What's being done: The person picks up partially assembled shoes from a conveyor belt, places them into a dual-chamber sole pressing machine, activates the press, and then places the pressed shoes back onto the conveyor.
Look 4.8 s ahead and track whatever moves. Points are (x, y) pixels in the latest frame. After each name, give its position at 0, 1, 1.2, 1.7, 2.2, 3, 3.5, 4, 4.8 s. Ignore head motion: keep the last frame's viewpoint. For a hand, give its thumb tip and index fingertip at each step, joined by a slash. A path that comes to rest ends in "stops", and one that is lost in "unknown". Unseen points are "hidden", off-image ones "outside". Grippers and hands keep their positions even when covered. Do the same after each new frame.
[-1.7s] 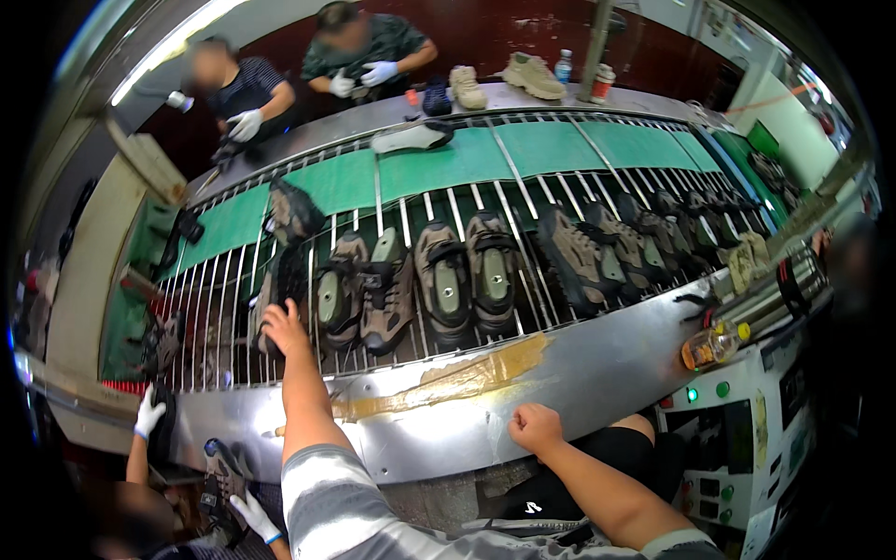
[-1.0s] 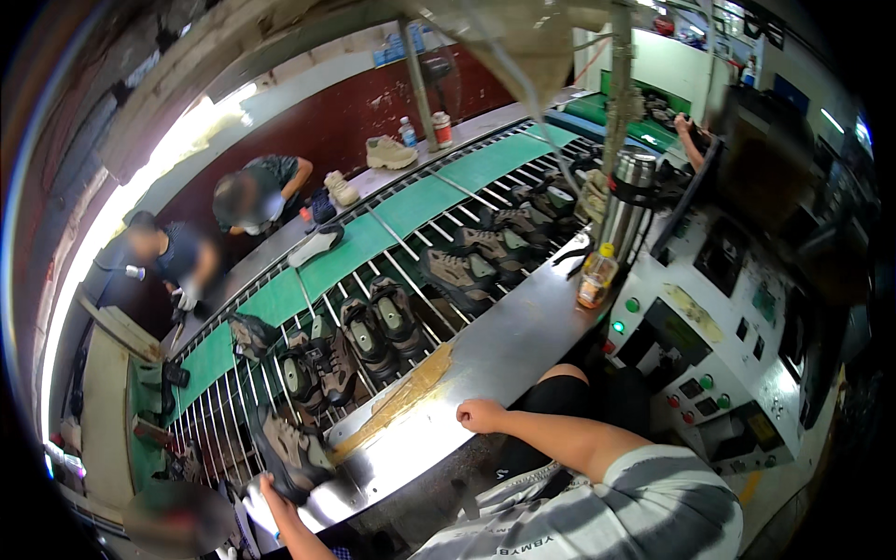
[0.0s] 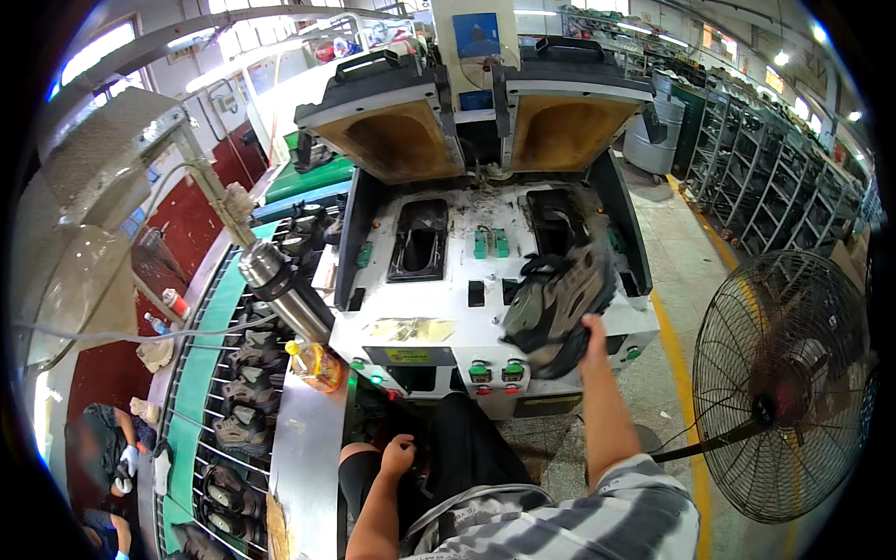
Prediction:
brown and black hiking shoe: (560, 305) (563, 213) (559, 217) (569, 219) (569, 219) hidden hidden hidden hidden
brown and black hiking shoe: (196, 543) (196, 543) (196, 543) (196, 543) (196, 543) (196, 543) (196, 543) (196, 543) (152, 497)
left hand: (418, 445)/(417, 437) (435, 444)/(432, 438) (432, 449)/(430, 443) (462, 431)/(460, 425) (494, 388)/(498, 387) (292, 540)/(295, 539) (275, 531)/(276, 529) (218, 535)/(211, 543) (135, 502)/(141, 505)
right hand: (584, 316)/(573, 307) (559, 236)/(571, 206) (555, 234)/(566, 206) (623, 322)/(629, 327) (641, 365)/(635, 374) (368, 424)/(373, 425) (317, 493)/(316, 490) (301, 510)/(302, 507) (296, 517)/(299, 512)

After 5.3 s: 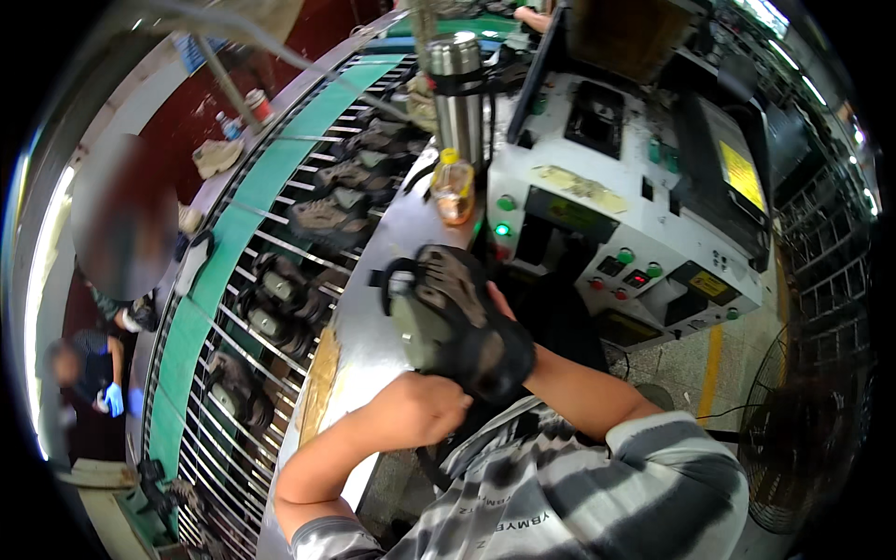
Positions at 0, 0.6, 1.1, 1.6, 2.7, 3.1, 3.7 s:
brown and black hiking shoe: (455, 319) (640, 214) (619, 100) (610, 105) (620, 104) (620, 104) hidden
left hand: (454, 407)/(450, 408) (571, 236)/(569, 264) (551, 250)/(544, 250) (531, 241)/(509, 230) (532, 244)/(501, 224) (540, 255)/(541, 254) (555, 275)/(551, 268)
right hand: (490, 282)/(437, 287) (670, 208)/(644, 196) (619, 84)/(634, 87) (604, 107)/(622, 104) (662, 237)/(664, 228) (670, 236)/(670, 230) (681, 224)/(684, 211)

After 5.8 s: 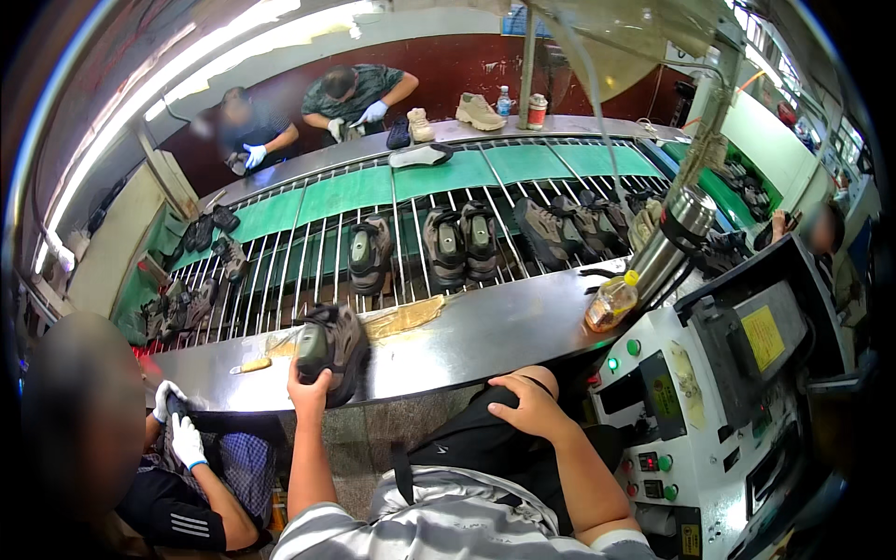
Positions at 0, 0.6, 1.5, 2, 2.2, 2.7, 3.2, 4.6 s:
brown and black hiking shoe: (333, 350) (318, 302) (322, 261) (316, 270) (316, 270) (316, 270) (330, 267) (358, 263)
brown and black hiking shoe: (370, 255) (370, 255) (370, 255) (379, 252) (386, 255) (396, 248) stops
left hand: (322, 373)/(307, 358) (330, 328)/(308, 327) (350, 270)/(325, 254) (385, 263)/(363, 250) (392, 269)/(371, 252) (297, 285)/(278, 292) (329, 279)/(312, 265) (452, 251)/(457, 245)
right hand: (491, 408)/(490, 384) (467, 350)/(471, 348) (467, 346)/(471, 345) (459, 345)/(465, 345) (459, 345)/(464, 344) (453, 346)/(461, 346) (452, 346)/(459, 346) (448, 345)/(453, 346)

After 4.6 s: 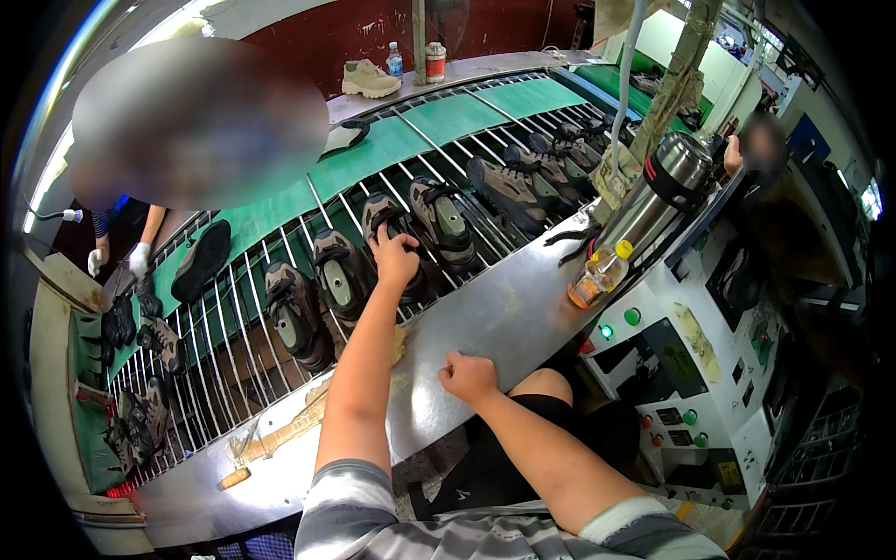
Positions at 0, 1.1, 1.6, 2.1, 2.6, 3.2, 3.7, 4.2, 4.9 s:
brown and black hiking shoe: (202, 260) (202, 260) (204, 256) (208, 257) (235, 273) (244, 303) (358, 442) (601, 439) (751, 457)
left hand: (408, 252)/(412, 244) (201, 274)/(210, 281) (197, 238)/(208, 277) (209, 238)/(208, 277) (231, 257)/(226, 301) (223, 328)/(246, 313) (333, 445)/(389, 435) (518, 385)/(564, 385) (578, 404)/(578, 404)
right hand: (446, 367)/(452, 366) (384, 377)/(389, 376) (379, 387)/(385, 384) (374, 394)/(381, 387) (369, 384)/(375, 382) (362, 384)/(368, 382) (375, 389)/(377, 391) (652, 431)/(651, 431) (749, 473)/(759, 453)

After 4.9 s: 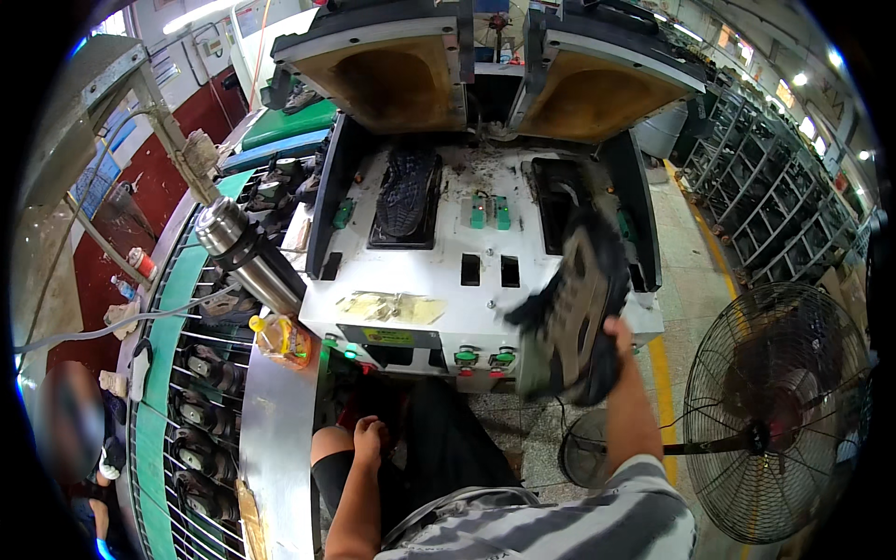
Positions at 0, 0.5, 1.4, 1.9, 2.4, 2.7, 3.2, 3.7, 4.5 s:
brown and black hiking shoe: (405, 193) (405, 193) (405, 193) (405, 193) (407, 195) (417, 177) (444, 274) (241, 540) (200, 512)
brown and black hiking shoe: (577, 308) (583, 179) (574, 204) stops
left hand: (378, 418)/(381, 417) (385, 415)/(388, 414) (513, 366)/(513, 363) (301, 405)/(305, 410) (288, 444)/(294, 452) (288, 442)/(294, 450) (322, 449)/(305, 437) outside (220, 515)/(207, 526)
right hand: (592, 322)/(594, 287) (579, 165)/(597, 146) (644, 346)/(632, 355) (444, 367)/(447, 359) (386, 191)/(428, 161) (407, 213)/(457, 183) (446, 325)/(438, 315) (276, 542)/(252, 529) (255, 504)/(255, 500)

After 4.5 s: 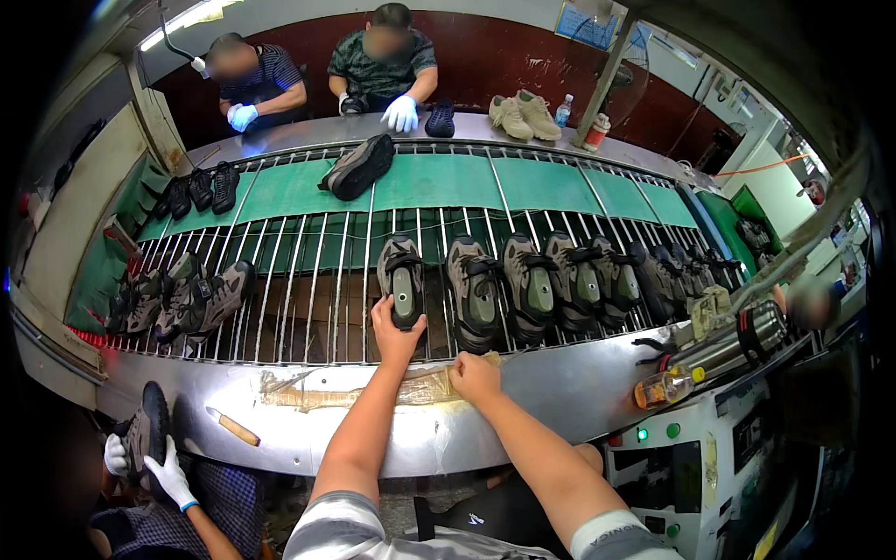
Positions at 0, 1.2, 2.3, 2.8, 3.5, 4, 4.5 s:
brown and black hiking shoe: (224, 294) (236, 289) (406, 413) (702, 475) (647, 515) (647, 513) (643, 520)
left hand: (420, 318)/(392, 297) (250, 317)/(229, 268) (369, 412)/(398, 398) (665, 459)/(667, 463) (645, 518)/(653, 505) (640, 525)/(641, 516) (628, 499)/(631, 490)
right hand: (458, 368)/(462, 368) (447, 369)/(454, 370) (548, 453)/(547, 434) (698, 481)/(694, 458) (632, 524)/(620, 504) (629, 519)/(616, 500) (625, 523)/(610, 506)

